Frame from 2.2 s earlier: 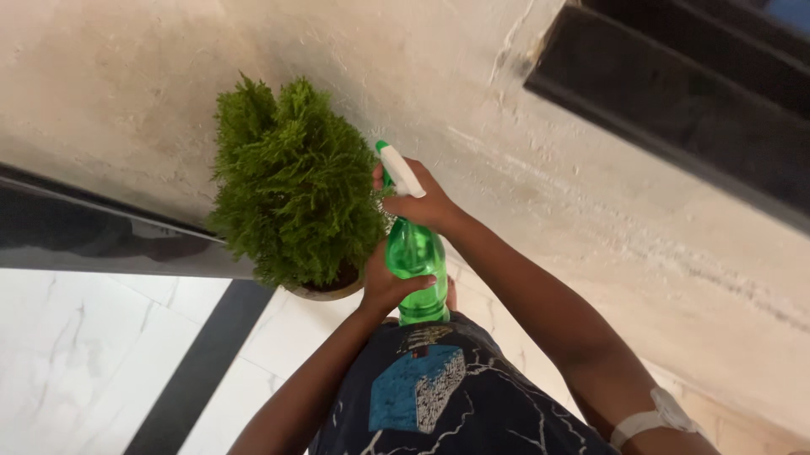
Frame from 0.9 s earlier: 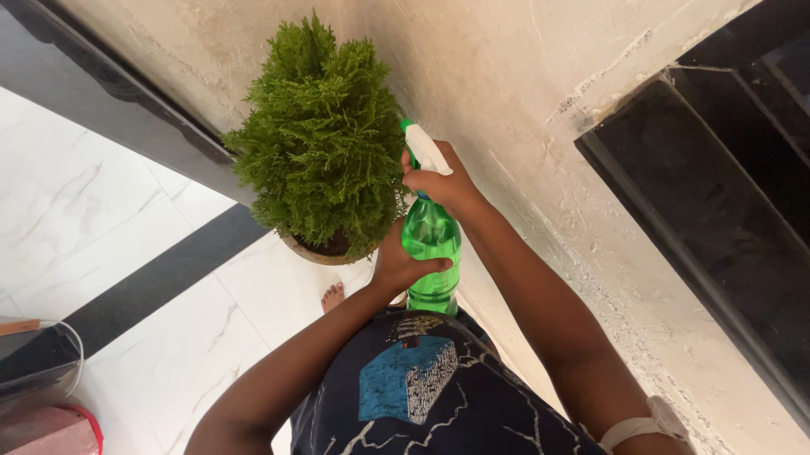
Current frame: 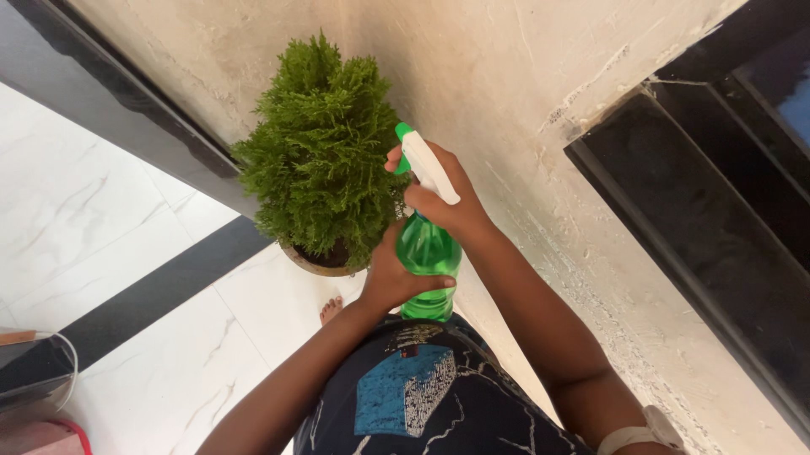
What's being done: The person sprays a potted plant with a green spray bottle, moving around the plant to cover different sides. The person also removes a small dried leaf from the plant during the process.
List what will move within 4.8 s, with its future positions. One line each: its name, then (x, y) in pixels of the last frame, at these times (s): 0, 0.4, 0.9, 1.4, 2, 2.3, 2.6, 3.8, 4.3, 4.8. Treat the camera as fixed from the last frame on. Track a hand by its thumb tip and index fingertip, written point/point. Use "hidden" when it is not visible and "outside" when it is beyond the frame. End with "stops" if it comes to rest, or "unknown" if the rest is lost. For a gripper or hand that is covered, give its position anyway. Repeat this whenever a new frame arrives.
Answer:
green spray bottle: (427, 236) (425, 210) (443, 214) (446, 223) (444, 233) (439, 234) (439, 215) (429, 178) (407, 185) (398, 202)
left hand: (450, 281)/(417, 221) (457, 244)/(426, 209) (468, 235)/(438, 191) (466, 244)/(443, 207) (467, 265)/(441, 212) (463, 271)/(438, 215) (469, 247)/(442, 192) (449, 175)/(432, 147) (438, 200)/(411, 157) (419, 212)/(407, 164)
right hand: (413, 192)/(393, 153) (394, 160)/(368, 119) (412, 158)/(395, 127) (417, 171)/(402, 151) (423, 192)/(416, 175) (417, 200)/(409, 179) (412, 171)/(390, 136) (369, 113)/(368, 105) (359, 127)/(340, 109) (348, 137)/(336, 126)

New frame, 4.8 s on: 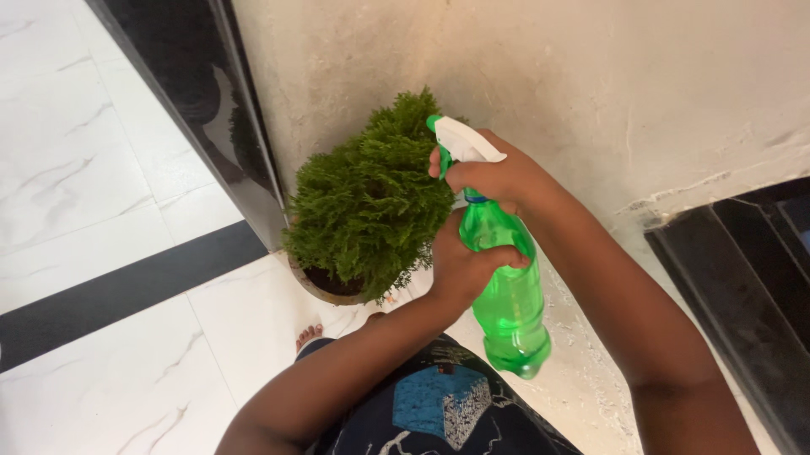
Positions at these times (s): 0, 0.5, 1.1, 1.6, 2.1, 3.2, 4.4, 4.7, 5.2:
green spray bottle: (495, 245) (485, 254) (453, 255) (354, 265) (306, 273) (218, 242) (229, 246) stops
left hand: (521, 257)/(509, 213) (505, 264)/(493, 232) (475, 284)/(456, 239) (364, 311)/(364, 252) (313, 309)/(320, 258) (209, 275)/(257, 252) (226, 267)/(271, 237) stops
right hand: (456, 180)/(441, 169) (438, 177)/(436, 175) (419, 198)/(417, 189) (342, 231)/(339, 207) (318, 239)/(320, 209) (239, 196)/(249, 194) (256, 203)/(271, 190) (260, 202)/(271, 195) (258, 199)/(267, 198)

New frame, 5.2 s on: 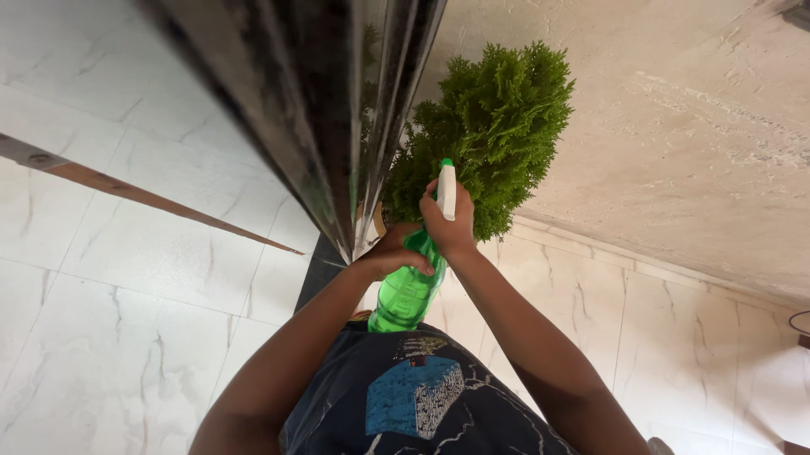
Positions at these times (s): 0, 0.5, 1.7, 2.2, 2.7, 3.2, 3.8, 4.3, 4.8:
green spray bottle: (419, 253) (417, 254) (416, 243) (419, 241) (422, 240) (422, 246) (426, 244) (418, 256) (437, 285)
left hand: (426, 272)/(426, 234) (425, 272)/(418, 228) (427, 266)/(433, 228) (429, 257)/(434, 230) (430, 254)/(427, 217) (426, 264)/(418, 221) (435, 258)/(429, 221) (427, 264)/(417, 231) (443, 303)/(437, 261)
right hand: (425, 200)/(429, 193) (424, 201)/(428, 198) (418, 190)/(419, 180) (418, 183)/(422, 176) (422, 181)/(425, 177) (422, 196)/(425, 177) (428, 195)/(430, 172) (427, 203)/(430, 191) (450, 242)/(452, 224)

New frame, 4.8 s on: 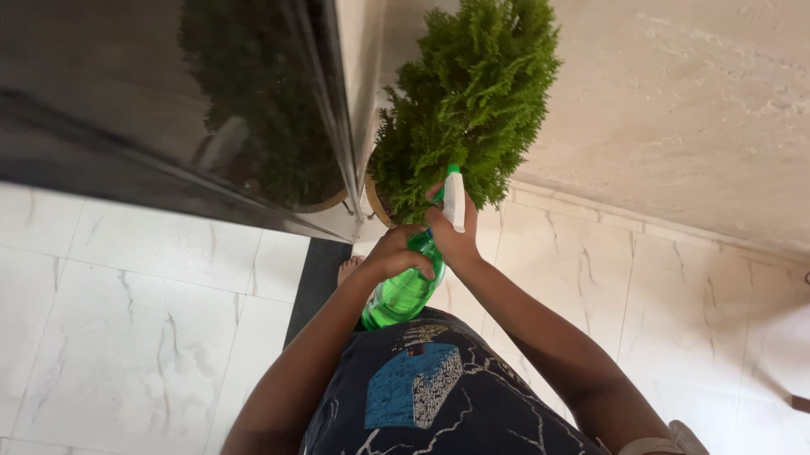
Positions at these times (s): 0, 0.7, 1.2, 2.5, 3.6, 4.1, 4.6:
left hand: (425, 275)/(422, 231) (438, 281)/(442, 252) (439, 271)/(441, 234) (442, 264)/(442, 242) (447, 261)/(443, 236) (446, 264)/(446, 246) (446, 263)/(447, 246)
right hand: (430, 212)/(432, 193) (437, 214)/(436, 204) (426, 217)/(422, 203) (426, 222)/(426, 214) (422, 230)/(426, 211) (424, 221)/(422, 207) (426, 219)/(425, 208)

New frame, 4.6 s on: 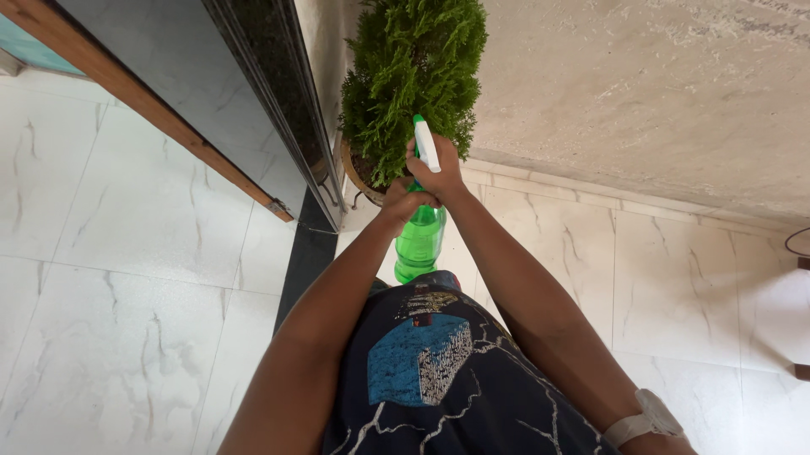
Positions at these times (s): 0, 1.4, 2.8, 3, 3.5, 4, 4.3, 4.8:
green spray bottle: (421, 206) (408, 204) (402, 205) (402, 204) (399, 213) (398, 220) stops
left hand: (434, 205)/(434, 192) (421, 204)/(420, 185) (414, 205)/(413, 188) (414, 209)/(411, 189) (413, 198)/(411, 186) (410, 220)/(411, 197) (417, 217)/(414, 194) (416, 218)/(415, 202)
right hand: (411, 160)/(410, 150) (401, 164)/(398, 143) (395, 162)/(396, 154) (395, 166)/(397, 156) (375, 196)/(382, 138) (391, 197)/(388, 161) (393, 196)/(389, 160) (394, 190)/(397, 169)

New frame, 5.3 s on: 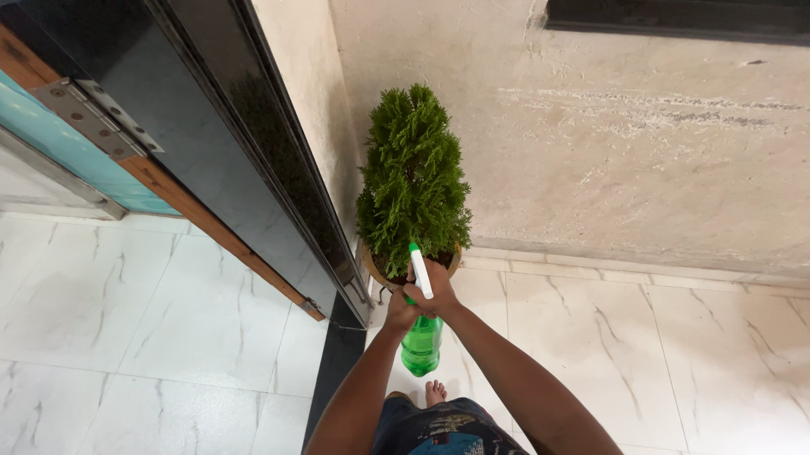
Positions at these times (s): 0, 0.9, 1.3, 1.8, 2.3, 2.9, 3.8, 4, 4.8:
green spray bottle: (421, 315) (423, 307) (423, 306) (423, 305) (423, 316) (419, 308) (404, 299) (399, 294) (397, 295)
left hand: (432, 308)/(430, 293) (434, 308)/(430, 286) (436, 303)/(431, 284) (432, 300)/(431, 286) (430, 305)/(426, 289) (424, 296)/(428, 285) (413, 291)/(414, 274) (408, 288)/(408, 269) (405, 285)/(406, 270)
right hand: (409, 285)/(413, 275) (410, 281)/(414, 267) (412, 279)/(412, 258) (407, 278)/(406, 263) (402, 281)/(403, 267) (401, 274)/(404, 267) (391, 268)/(394, 254) (385, 264)/(390, 249) (384, 258)/(391, 250)

